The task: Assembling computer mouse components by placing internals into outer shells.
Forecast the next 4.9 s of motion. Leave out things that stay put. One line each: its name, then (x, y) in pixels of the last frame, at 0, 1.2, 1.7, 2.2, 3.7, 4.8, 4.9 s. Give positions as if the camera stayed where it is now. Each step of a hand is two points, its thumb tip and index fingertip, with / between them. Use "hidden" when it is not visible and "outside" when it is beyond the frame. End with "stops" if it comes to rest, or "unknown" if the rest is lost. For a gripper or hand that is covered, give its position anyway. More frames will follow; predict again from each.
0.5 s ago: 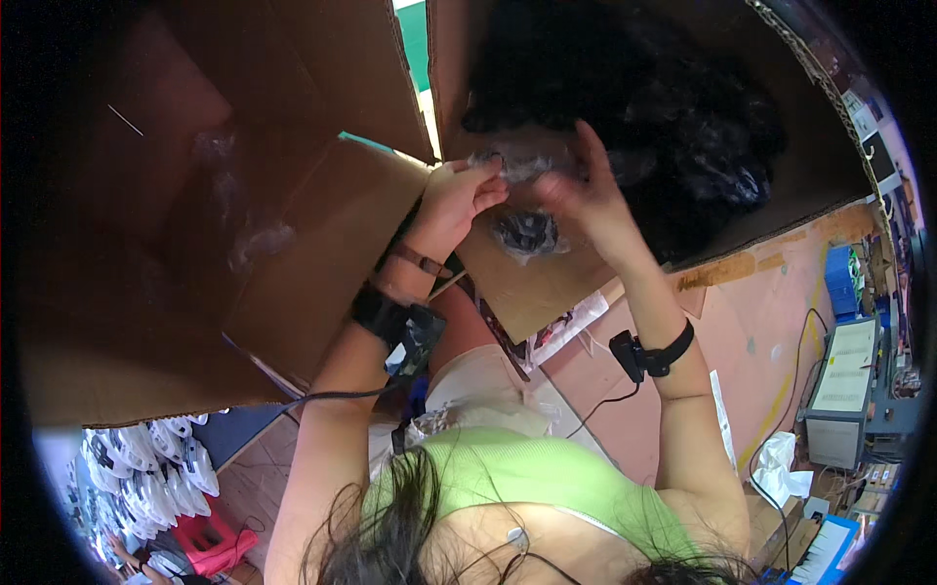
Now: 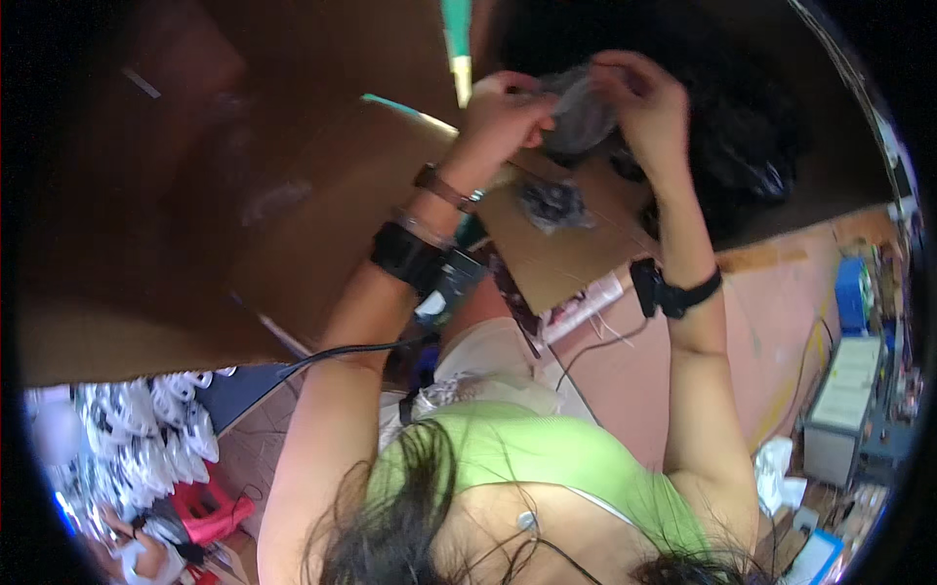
clear plastic bag: (577, 113) (550, 164) (574, 161) (570, 136) (536, 121) (558, 133) (560, 136)
small bag of black parts: (553, 203) hidden (577, 209) hidden hidden (581, 188) (581, 188)
left hand: (551, 100)/(534, 89) (520, 150)/(517, 152) (586, 228)/(572, 200) (559, 101)/(537, 106) (511, 117)/(533, 135) (550, 102)/(543, 98) (550, 95)/(543, 91)
right hand: (591, 80)/(593, 60) (613, 163)/(605, 167) (629, 167)/(620, 155) (615, 109)/(611, 97) (586, 141)/(588, 123) (589, 104)/(593, 90) (587, 108)/(591, 92)

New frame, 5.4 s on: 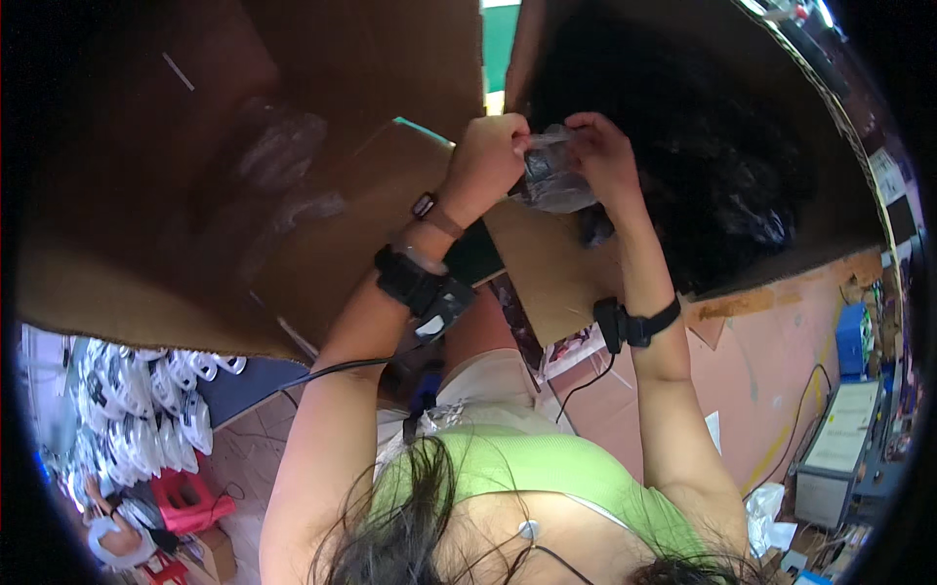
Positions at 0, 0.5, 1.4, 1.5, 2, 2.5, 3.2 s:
clear plastic bag: (556, 171) (546, 185) (584, 165) (567, 162) (607, 171) (494, 73) hidden
large, nearly empty cardboard box: (263, 161) (263, 161) (263, 161) (263, 161) (263, 161) (263, 161) (223, 123)
left hand: (529, 140)/(528, 138) (537, 144)/(537, 139) (576, 148)/(569, 128) (559, 137)/(555, 130) (593, 132)/(585, 129) (491, 248)/(510, 260) (172, 301)/(133, 291)
right hand: (569, 142)/(570, 120) (552, 158)/(557, 149) (578, 117)/(593, 121) (577, 124)/(586, 121) (635, 135)/(630, 130) (559, 133)/(563, 128) outside

